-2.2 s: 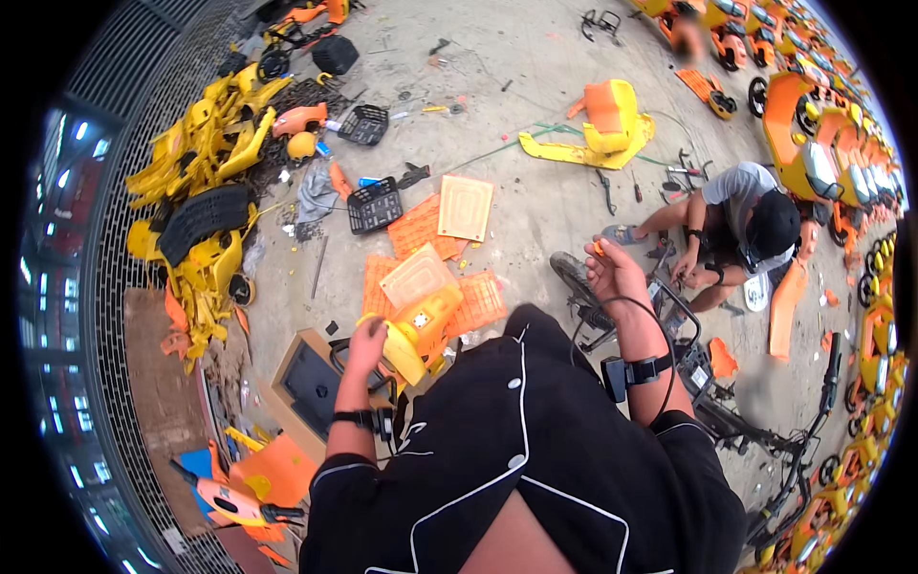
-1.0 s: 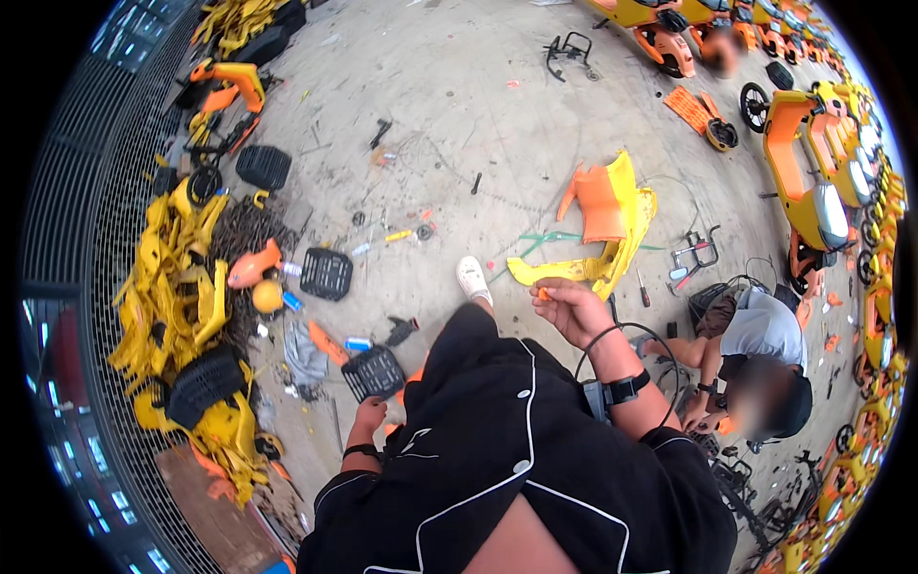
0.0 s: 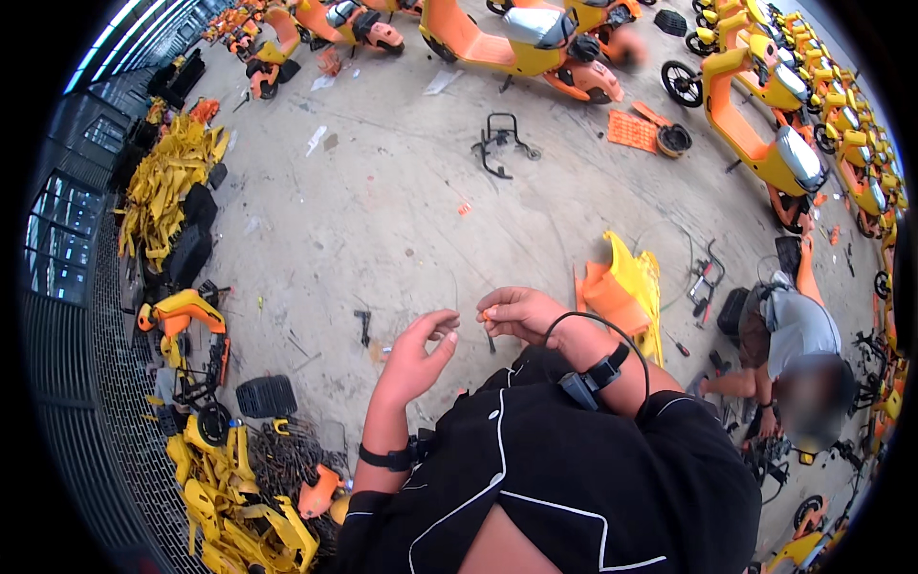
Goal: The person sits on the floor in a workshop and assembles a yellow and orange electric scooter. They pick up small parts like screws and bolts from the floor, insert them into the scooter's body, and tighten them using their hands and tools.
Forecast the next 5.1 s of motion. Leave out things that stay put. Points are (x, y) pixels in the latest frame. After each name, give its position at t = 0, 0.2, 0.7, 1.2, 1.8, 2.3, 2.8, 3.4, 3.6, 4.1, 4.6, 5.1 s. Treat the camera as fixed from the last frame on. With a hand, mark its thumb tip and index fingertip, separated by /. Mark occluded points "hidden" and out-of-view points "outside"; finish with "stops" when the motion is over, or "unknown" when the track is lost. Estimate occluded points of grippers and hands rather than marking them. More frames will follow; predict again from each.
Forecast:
small orange plastic cap: (482, 317) (438, 243) (401, 153) (323, 102) (278, 76) (253, 82) (229, 77) (208, 107) (202, 115) (192, 133) (193, 114) (193, 108)
left hand: (454, 337)/(453, 317) (425, 254)/(424, 238) (402, 153)/(397, 139) (339, 88)/(335, 78) (279, 75)/(277, 73) (251, 79)/(248, 80) (230, 77)/(230, 76) (212, 144)/(214, 147) (220, 152)/(222, 156) (191, 133)/(193, 133) (191, 114)/(193, 114) (193, 107)/(194, 108)
right hand: (492, 311)/(481, 308) (447, 235)/(437, 236) (409, 149)/(402, 156) (345, 86)/(340, 92) (281, 72)/(277, 80) (257, 78)/(257, 85) (269, 53)/(270, 55) (241, 62)/(241, 65) (237, 69)/(237, 72) (240, 67)/(242, 68) (242, 63)/(242, 63) (252, 44)/(254, 44)

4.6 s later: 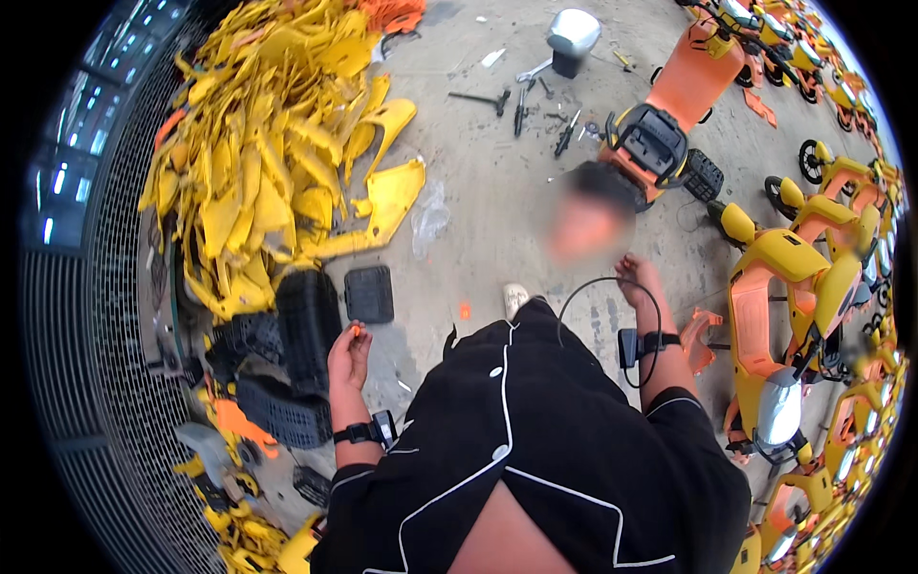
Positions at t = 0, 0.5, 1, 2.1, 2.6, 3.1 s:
small orange plastic cap: (356, 330) (350, 179) (438, 15) hidden hidden hidden
left hand: (351, 332)/(355, 325) (349, 176)/(352, 173) (437, 9)/(439, 14) outside outside/(653, 3) outside
right hand: (628, 254)/(625, 258) (668, 137)/(668, 138) (671, 148)/(674, 154) (665, 154)/(669, 159) (576, 90)/(574, 97) (570, 60)/(570, 67)

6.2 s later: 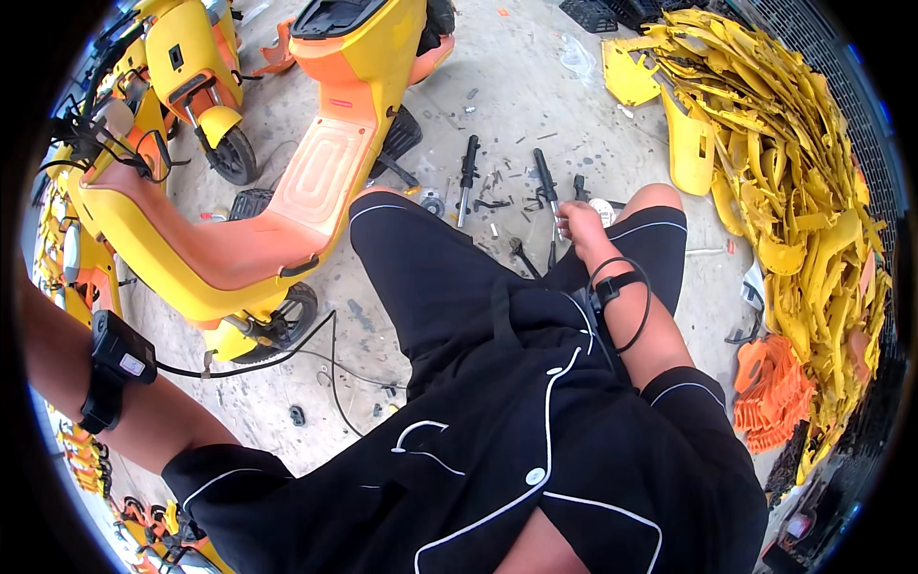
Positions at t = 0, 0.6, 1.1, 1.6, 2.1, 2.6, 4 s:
silver scooter seat with black flap: hidden hidden hidden (505, 300) (505, 324) (482, 289) (448, 201)
right hand: (563, 205)/(559, 207) (550, 211)/(546, 214) (500, 238)/(502, 244) (531, 285)/(530, 296) (499, 300)/(505, 299) (470, 277)/(475, 279) (441, 86)/(435, 89)

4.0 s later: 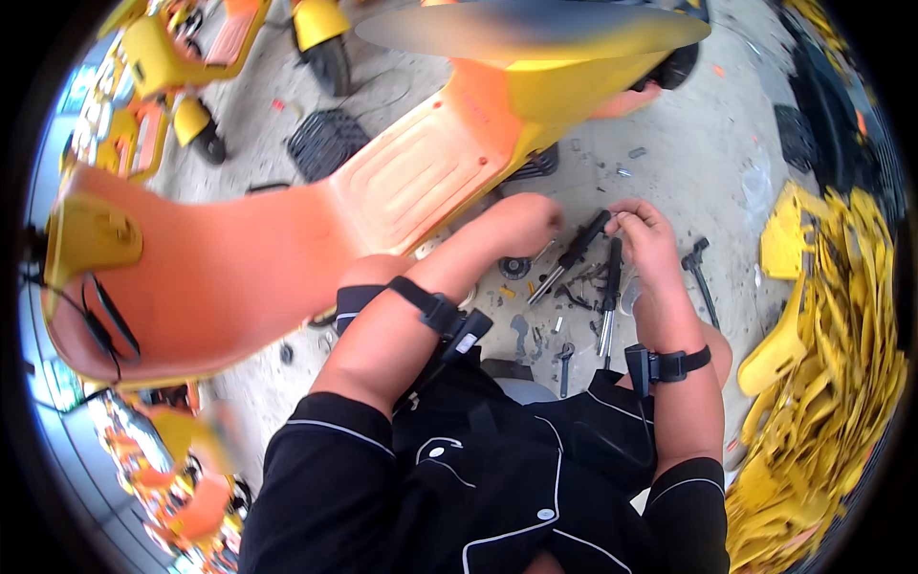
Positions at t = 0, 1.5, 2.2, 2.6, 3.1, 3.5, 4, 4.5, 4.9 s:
small orange plastic cap: hidden hidden hidden hidden (606, 244) (567, 209) (567, 170) hidden hidden
small orange plastic cap: hidden hidden hidden hidden hidden (646, 234) (675, 253) (667, 285) hidden
left hand: (555, 234)/(560, 231) (629, 242)/(631, 240) (626, 250)/(628, 249) (602, 270)/(600, 259) (603, 256)/(596, 242) (576, 219)/(561, 205) (573, 179)/(565, 167) (610, 191)/(608, 195) (604, 186)/(600, 188)
right hand: (629, 220)/(618, 212) (645, 236)/(620, 229) (633, 241)/(613, 235) (626, 237)/(603, 235) (626, 223)/(606, 230) (666, 204)/(646, 208) (684, 224)/(673, 228) (671, 255)/(661, 259) (631, 258)/(626, 261)

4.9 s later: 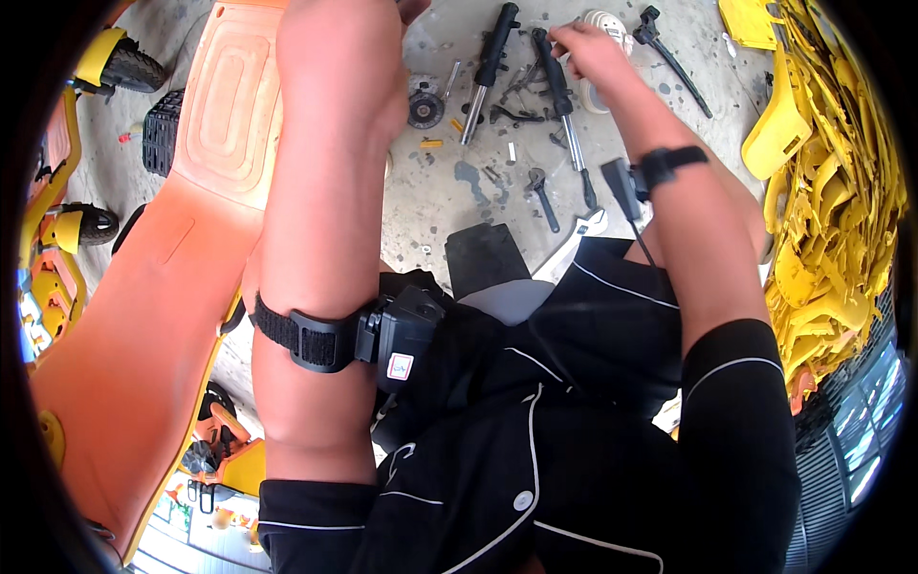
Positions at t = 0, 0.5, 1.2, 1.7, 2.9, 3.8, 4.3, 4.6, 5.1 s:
small orange plastic cap: hidden hidden hidden outside outside (350, 3) (332, 3) outside outside
black and silver fork tube: (488, 72) (488, 72) (488, 72) (488, 72) (488, 72) (488, 72) (488, 72) (481, 65) (465, 64)
right hand: (558, 34)/(553, 42) (518, 137)/(530, 142) (502, 130)/(496, 132) (488, 107)/(481, 101) (575, 123)/(570, 123) (491, 146)/(493, 147) (474, 104)/(503, 91) (464, 109)/(490, 85) (482, 98)/(498, 86)

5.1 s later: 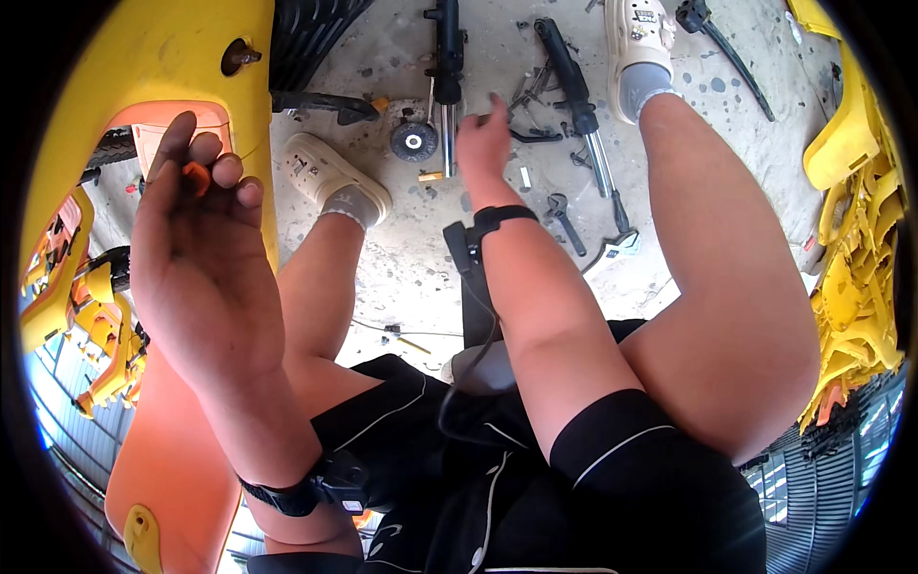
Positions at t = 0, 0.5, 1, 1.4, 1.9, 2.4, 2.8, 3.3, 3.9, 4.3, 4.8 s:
small orange plastic cap: (195, 177) (216, 175) (232, 140) (249, 110) (201, 123) (174, 211) (200, 362) (251, 297) (487, 245) (488, 240) (483, 235)
black and silver fork tube: (579, 106) (601, 93) (602, 101) stops
short dark bolt: hidden hidden hidden hidden hidden hidden hidden hidden (424, 205) (428, 219) (444, 208)
left hand: (159, 179)/(195, 121) (179, 169)/(219, 112) unknown
right hand: (476, 120)/(495, 98) (570, 92)/(585, 86) (540, 99)/(571, 86) (526, 76)/(562, 69) (505, 112)/(513, 114) (507, 163)/(513, 158) (519, 225)/(524, 218) (517, 217)/(520, 214) (534, 203)/(537, 203) (503, 178)/(500, 179) (477, 171)/(457, 191)

